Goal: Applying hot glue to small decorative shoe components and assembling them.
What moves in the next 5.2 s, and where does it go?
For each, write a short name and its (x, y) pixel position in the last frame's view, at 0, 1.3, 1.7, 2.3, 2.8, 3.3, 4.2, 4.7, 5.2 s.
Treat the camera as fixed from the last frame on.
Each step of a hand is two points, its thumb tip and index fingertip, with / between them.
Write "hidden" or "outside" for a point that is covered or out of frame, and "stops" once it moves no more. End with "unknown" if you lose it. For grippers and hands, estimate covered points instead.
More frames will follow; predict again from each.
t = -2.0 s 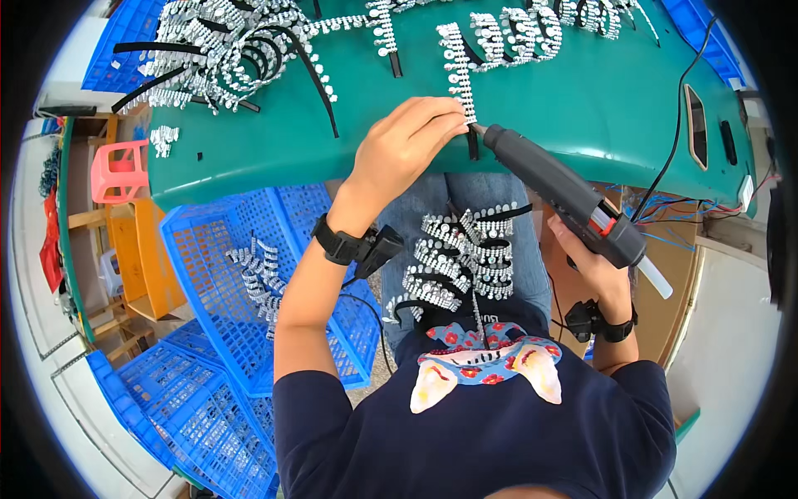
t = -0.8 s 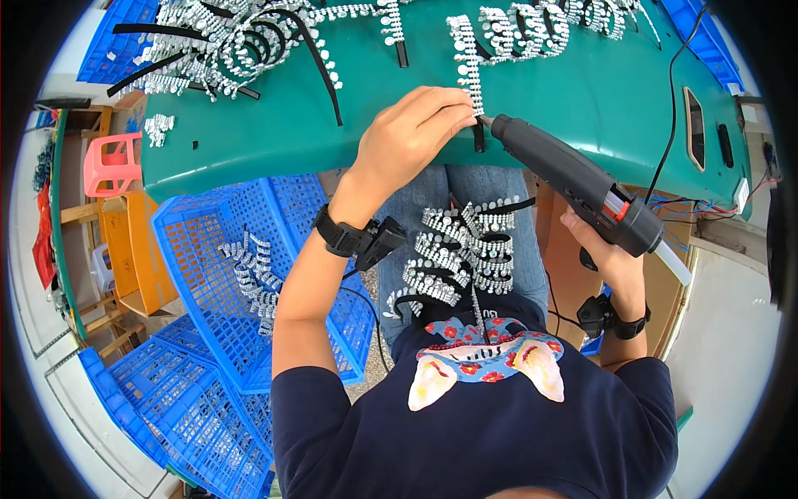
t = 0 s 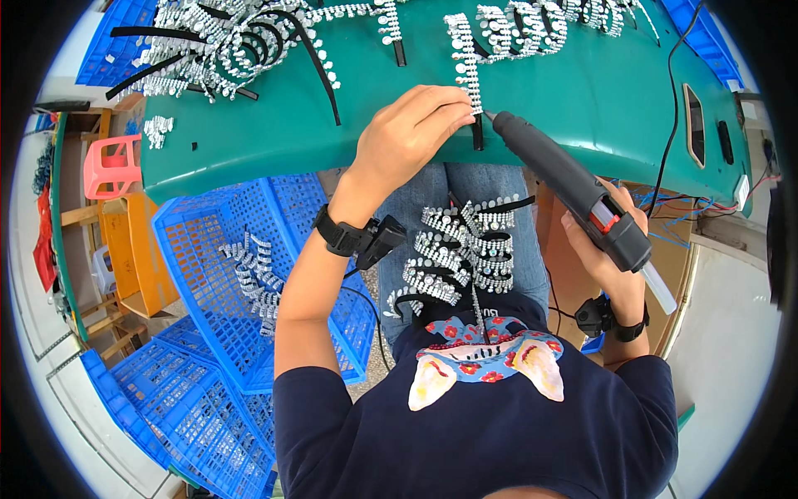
black hot glue gun: (574, 187) (633, 151) (658, 161) (668, 171) (650, 192) (650, 195) (648, 199) stops
coiled black strap with white beads: (511, 31) (507, 33) (516, 33) (534, 79) (571, 77) (567, 89) (550, 90) stops
left hand: (463, 120)/(466, 109) (450, 92)/(451, 86) (527, 56)/outside (509, 125)/(531, 54) (575, 103)/(583, 63) (592, 107)/(593, 87) (587, 123)/(596, 115) unknown
right hand: (569, 221)/(581, 178) (627, 200)/(615, 160) (651, 212)/(636, 166) (658, 217)/(647, 173) (640, 226)/(640, 188) (637, 227)/(641, 198) (640, 230)/(643, 209) stops

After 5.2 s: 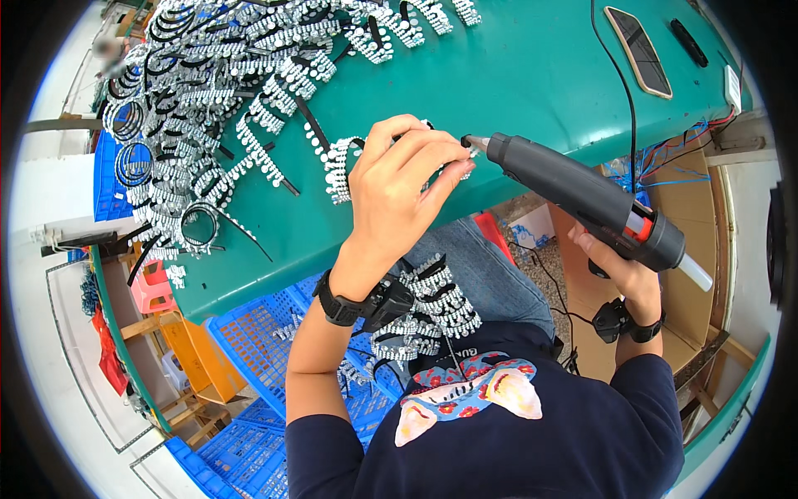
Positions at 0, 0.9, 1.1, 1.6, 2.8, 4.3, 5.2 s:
black hot glue gun: (581, 197) (558, 134) (560, 135) (568, 144) (596, 138) (503, 165) (592, 129)
coiled black strap with white beads: (393, 163) (404, 164) (404, 162) (403, 164) (128, 22) hidden hidden
coiled black strap with white beads: (404, 331) (404, 331) (404, 331) (404, 331) (404, 331) (387, 306) (314, 168)
left hand: (459, 162)/(457, 156) (450, 156)/(448, 132) (449, 149)/(446, 142) (432, 144)/(436, 124) (149, 26)/(114, 39) (326, 284)/(340, 276) (290, 190)/(288, 179)
right hand: (581, 242)/(587, 207) (558, 192)/(526, 143) (558, 192)/(531, 145) (564, 202)/(537, 153) (589, 194)/(572, 146) (518, 226)/(480, 181) (587, 202)/(564, 142)

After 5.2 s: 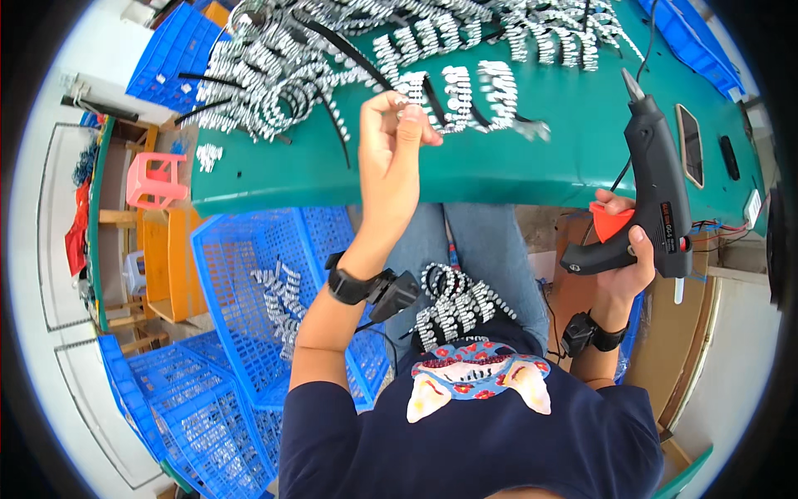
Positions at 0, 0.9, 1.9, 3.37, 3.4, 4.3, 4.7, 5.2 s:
black hot glue gun: (655, 181) (620, 198) (619, 182) (592, 118) (592, 118) (597, 112) (576, 108) (568, 109)
coiled black strap with white beads: (458, 100) (466, 112) (465, 106) (491, 89) (490, 89) (500, 103) (494, 105) (492, 106)
left hand: (413, 110)/(409, 102) (503, 135)/(512, 112) (513, 128)/(512, 118) (513, 137)/(514, 134) (512, 138)/(513, 136) (523, 148)/(525, 132) (528, 144)/(525, 132) (522, 149)/(524, 141)
right hand: (636, 231)/(629, 184) (607, 236)/(604, 199) (607, 226)/(594, 186) (607, 163)/(558, 115) (607, 163)/(557, 115) (569, 146)/(566, 122) (545, 142)/(549, 118) (542, 143)/(544, 120)

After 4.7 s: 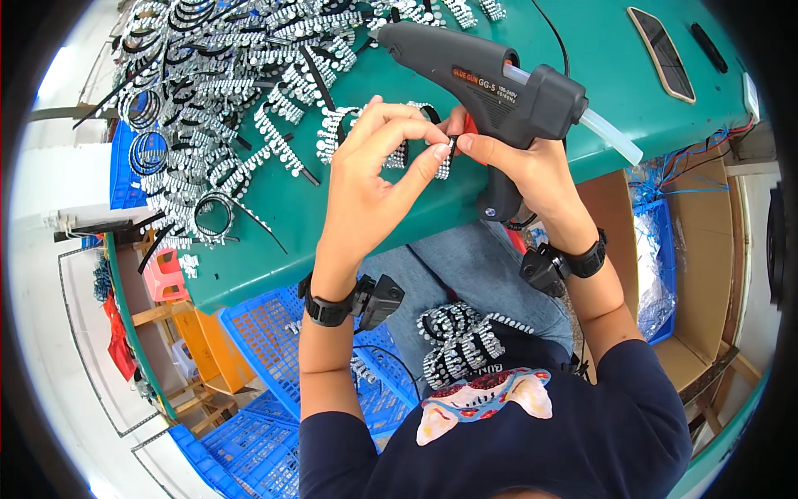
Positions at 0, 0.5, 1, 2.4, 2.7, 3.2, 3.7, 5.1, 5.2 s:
black hot glue gun: (484, 81) (473, 88) (475, 82) (473, 86) (470, 87) (472, 90) (469, 91) (513, 110) (546, 121)
left hand: (443, 154)/(434, 141) (441, 160)/(437, 151) (436, 181)/(438, 172) (433, 194)/(433, 173) (426, 189)/(429, 175) (428, 187)/(429, 182) (433, 175)/(427, 163) (439, 159)/(431, 134) (441, 158)/(433, 138)
right hand: (461, 142)/(457, 109) (458, 144)/(451, 116) (460, 141)/(449, 113) (454, 146)/(451, 94) (454, 145)/(446, 124) (455, 151)/(446, 124) (455, 151)/(446, 126) (497, 163)/(485, 120) (528, 184)/(516, 132)

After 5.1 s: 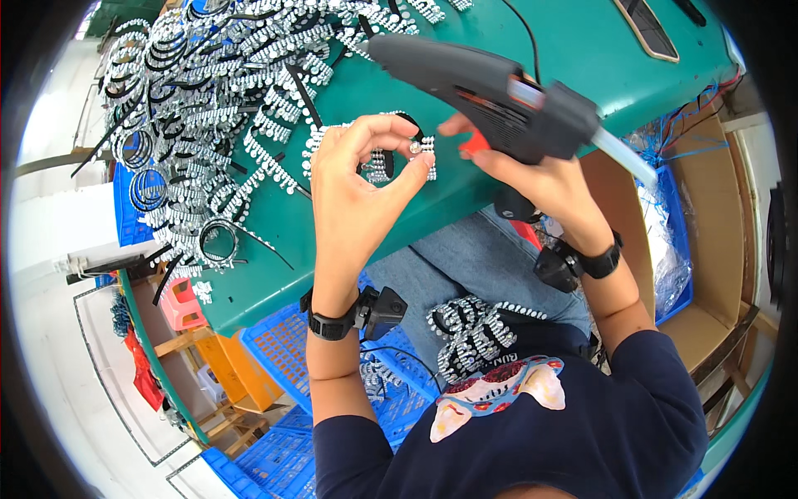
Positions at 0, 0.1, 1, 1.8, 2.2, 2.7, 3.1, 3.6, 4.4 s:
black hot glue gun: (489, 97) (523, 103) (567, 200) (568, 201) (568, 201) (573, 174) (504, 102) (496, 97) (559, 95)
left hand: (424, 157)/(411, 133) (425, 156)/(413, 137) (432, 167)/(431, 160) (436, 165)/(425, 155) (435, 165)/(424, 155) (430, 163)/(418, 144) (423, 163)/(407, 139) (424, 155)/(408, 130) (327, 117)/(309, 124)
right hand: (480, 152)/(463, 111) (515, 169)/(495, 119) (570, 247)/(560, 219) (567, 244)/(561, 234) (566, 245)/(563, 228) (565, 241)/(555, 193) (506, 174)/(466, 120) (499, 168)/(460, 116) (549, 178)/(514, 112)

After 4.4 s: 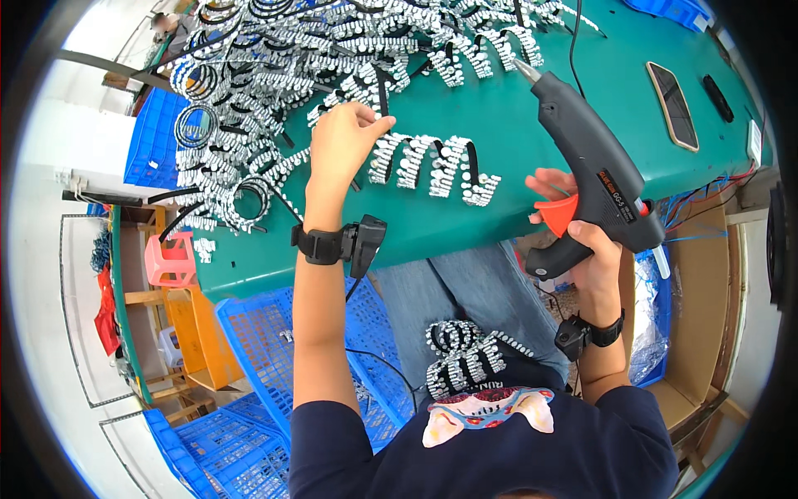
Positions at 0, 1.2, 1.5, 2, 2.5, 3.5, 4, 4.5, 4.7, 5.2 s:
black hot glue gun: (598, 160) (554, 156) (544, 155) (592, 238) (594, 246) (594, 250) (592, 250) (604, 242) (603, 239) (620, 233)
coiled black strap with white beads: (430, 165) (391, 184) (388, 184) (389, 184) (394, 182) (391, 186) (390, 185) (386, 187) (386, 182) (392, 164)
left hand: (391, 122)/(369, 124) (469, 180)/(479, 177) (468, 168)/(482, 181) (486, 170)/(491, 190) (508, 182)/(500, 175) (499, 181)/(500, 174) (502, 179)/(500, 176) (485, 173)/(491, 177) (476, 169)/(485, 190) (485, 173)/(487, 199)
right hand: (577, 223)/(559, 165) (533, 231)/(517, 152) (525, 229)/(513, 156) (579, 293)/(567, 251) (584, 296)/(575, 259) (582, 289)/(582, 270) (579, 292)/(580, 274) (587, 275)/(588, 256) (587, 274)/(585, 260) (599, 275)/(597, 254)

